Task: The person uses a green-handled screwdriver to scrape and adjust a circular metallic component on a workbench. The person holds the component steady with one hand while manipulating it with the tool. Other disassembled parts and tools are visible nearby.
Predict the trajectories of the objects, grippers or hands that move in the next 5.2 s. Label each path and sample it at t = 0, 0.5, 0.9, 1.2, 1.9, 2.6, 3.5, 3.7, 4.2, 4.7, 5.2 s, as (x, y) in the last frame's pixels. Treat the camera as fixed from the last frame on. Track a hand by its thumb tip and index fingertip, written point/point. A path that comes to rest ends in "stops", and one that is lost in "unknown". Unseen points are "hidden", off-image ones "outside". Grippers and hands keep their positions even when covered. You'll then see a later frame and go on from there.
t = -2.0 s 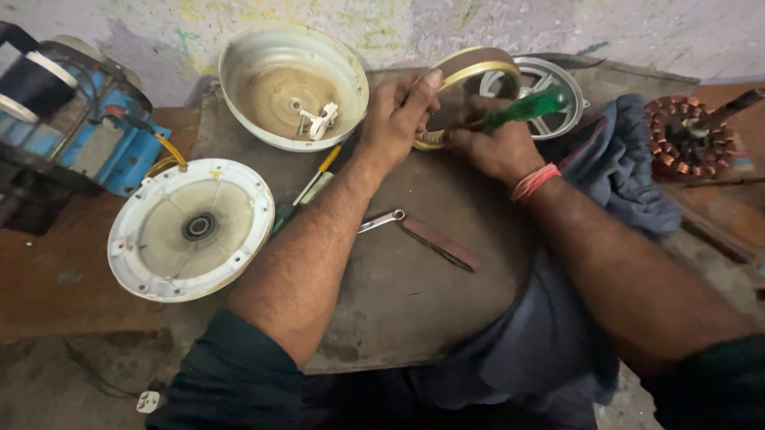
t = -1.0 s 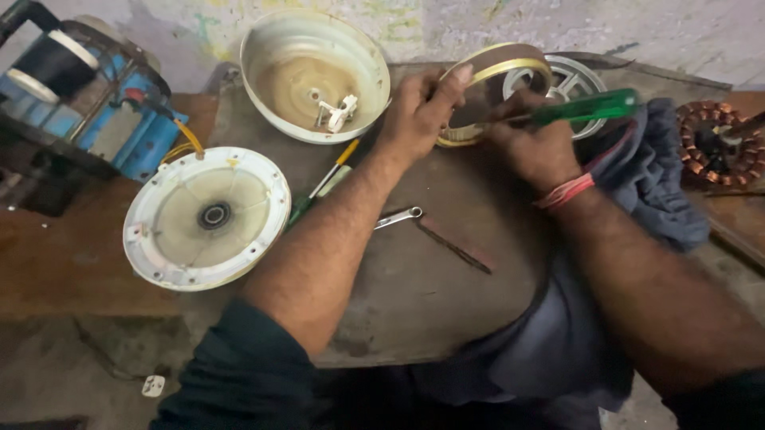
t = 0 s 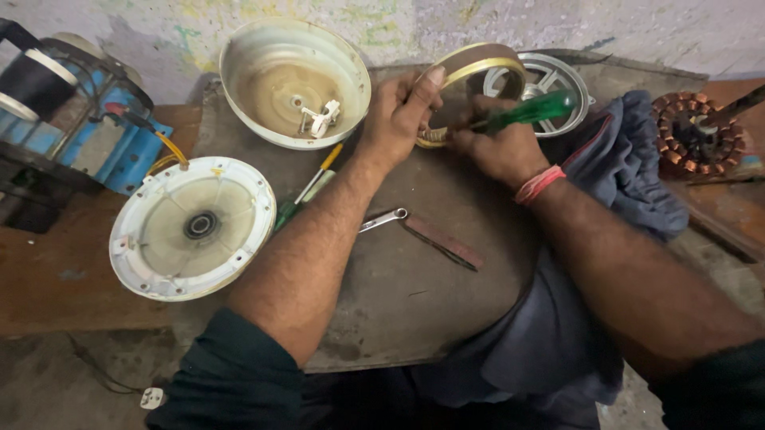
green-handled screwdriver: (507, 117) (506, 115) (501, 116) (512, 110) (507, 122) (506, 119) (517, 109) (539, 100) (509, 124) (506, 118) (505, 117)
left hand: (434, 74)/(433, 106) (434, 77)/(438, 96) (437, 77)/(434, 110) (435, 74)/(439, 99) (431, 76)/(438, 101) (432, 75)/(434, 105) (432, 74)/(433, 101) (430, 78)/(432, 100) (449, 64)/(433, 65) (437, 65)/(434, 89) (439, 65)/(423, 98)
right hand: (455, 137)/(463, 130) (456, 134)/(464, 122) (455, 133)/(466, 123) (461, 127)/(468, 119) (452, 144)/(457, 134) (453, 141)/(462, 133) (459, 128)/(468, 118) (478, 130)/(477, 126) (460, 145)/(456, 137) (450, 137)/(451, 131) (447, 137)/(450, 134)

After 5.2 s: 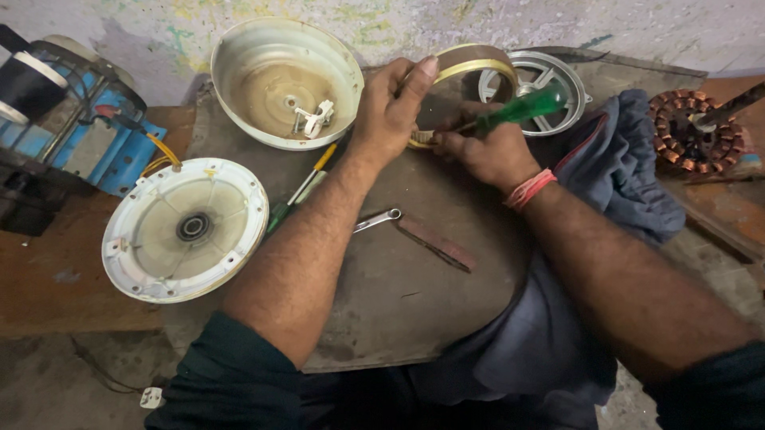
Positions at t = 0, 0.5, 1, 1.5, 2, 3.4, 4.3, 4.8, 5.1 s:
left hand: (428, 66)/(415, 98) (428, 68)/(419, 98) (427, 69)/(414, 98) (424, 72)/(426, 85) (422, 71)/(425, 84) (418, 73)/(431, 90) (421, 74)/(425, 97) (419, 73)/(426, 98) (418, 74)/(431, 98)
right hand: (439, 137)/(442, 134) (439, 135)/(442, 129) (438, 133)/(442, 129) (436, 137)/(442, 134) (431, 152)/(435, 146) (446, 133)/(457, 124) (440, 131)/(447, 117) (446, 132)/(452, 124) (444, 139)/(449, 131)

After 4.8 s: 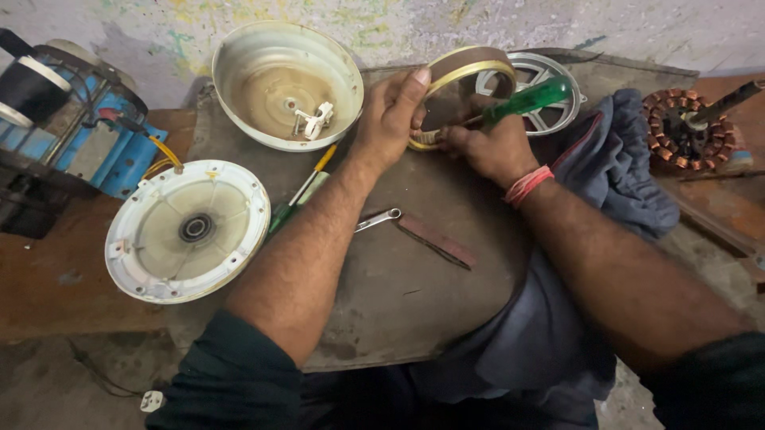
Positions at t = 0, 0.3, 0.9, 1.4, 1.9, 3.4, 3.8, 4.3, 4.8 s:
left hand: (422, 75)/(429, 99) (421, 76)/(434, 99) (421, 77)/(433, 100) (425, 75)/(434, 95) (421, 76)/(436, 98) (440, 70)/(438, 79) (425, 65)/(421, 97) stops

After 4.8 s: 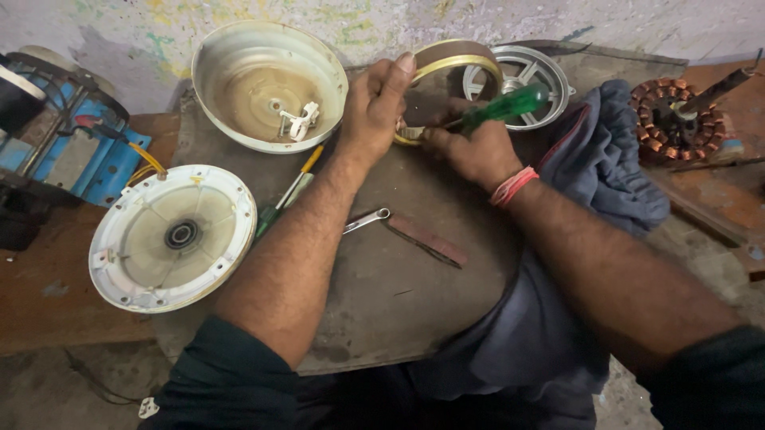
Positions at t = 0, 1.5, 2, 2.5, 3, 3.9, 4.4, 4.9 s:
green-handled screwdriver: (482, 115) (484, 104) (481, 113) (479, 109) (472, 106) (570, 91) (442, 52) (403, 63)
left hand: (404, 62)/(405, 92) (403, 64)/(410, 89) (407, 64)/(412, 86) (405, 65)/(412, 82) (406, 69)/(411, 92) (402, 65)/(405, 86) (444, 97)/(440, 55) (413, 69)/(426, 65)
right hand: (429, 134)/(434, 129) (434, 131)/(436, 126) (429, 133)/(432, 124) (428, 131)/(431, 128) (424, 132)/(429, 121) (475, 89)/(479, 90) (455, 90)/(472, 78) (493, 56)/(511, 31)

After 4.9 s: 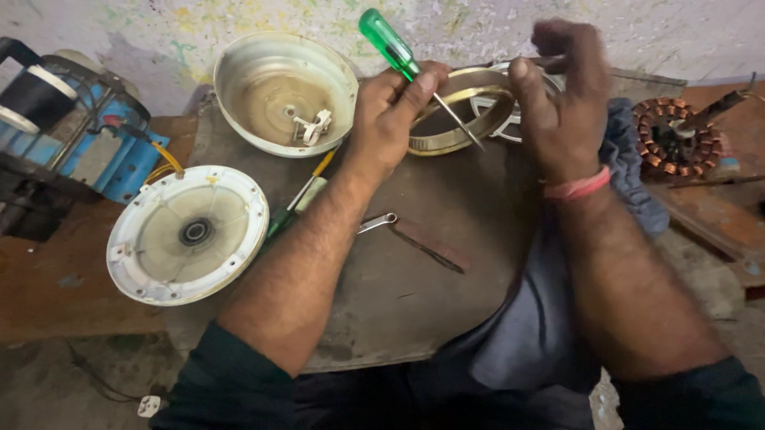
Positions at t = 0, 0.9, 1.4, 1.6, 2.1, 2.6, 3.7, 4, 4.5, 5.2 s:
gold-rimmed metal rotor ring: (459, 111) (444, 104) stops
green-handled screwdriver: (416, 76) (394, 132) (396, 112) (386, 107) (373, 118) (392, 124) (395, 122) (400, 121) (392, 119) (399, 118)
left hand: (426, 82)/(438, 79) (415, 136)/(412, 122) (416, 134)/(405, 121) (408, 151)/(406, 142) (410, 137)/(404, 133) (423, 140)/(417, 137) (421, 140)/(423, 138) stops
right hand: (503, 73)/(520, 50) (485, 88)/(472, 91) (487, 93)/(473, 103) (486, 93)/(472, 102) (483, 94)/(468, 97) (482, 96)/(470, 101) (481, 97)/(467, 107) (480, 97)/(464, 104) stops

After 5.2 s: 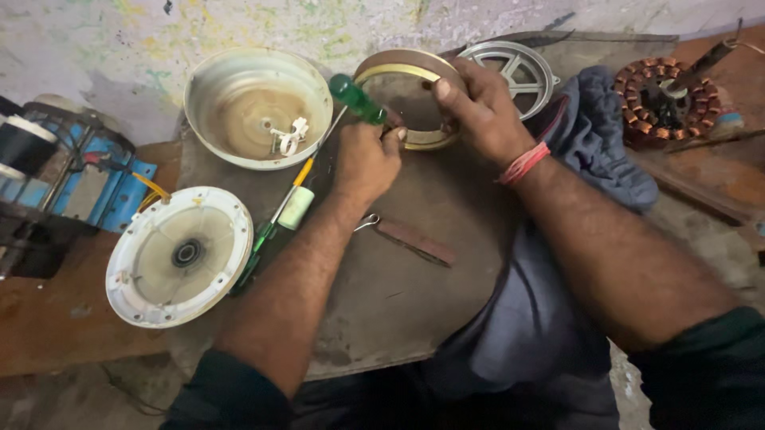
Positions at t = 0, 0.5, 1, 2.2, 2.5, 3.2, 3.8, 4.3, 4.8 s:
right hand: (443, 83)/(430, 87) (443, 81)/(429, 88) (445, 81)/(436, 93) (442, 86)/(431, 95) (441, 84)/(431, 93) (443, 88)/(431, 97) (460, 68)/(436, 99) stops

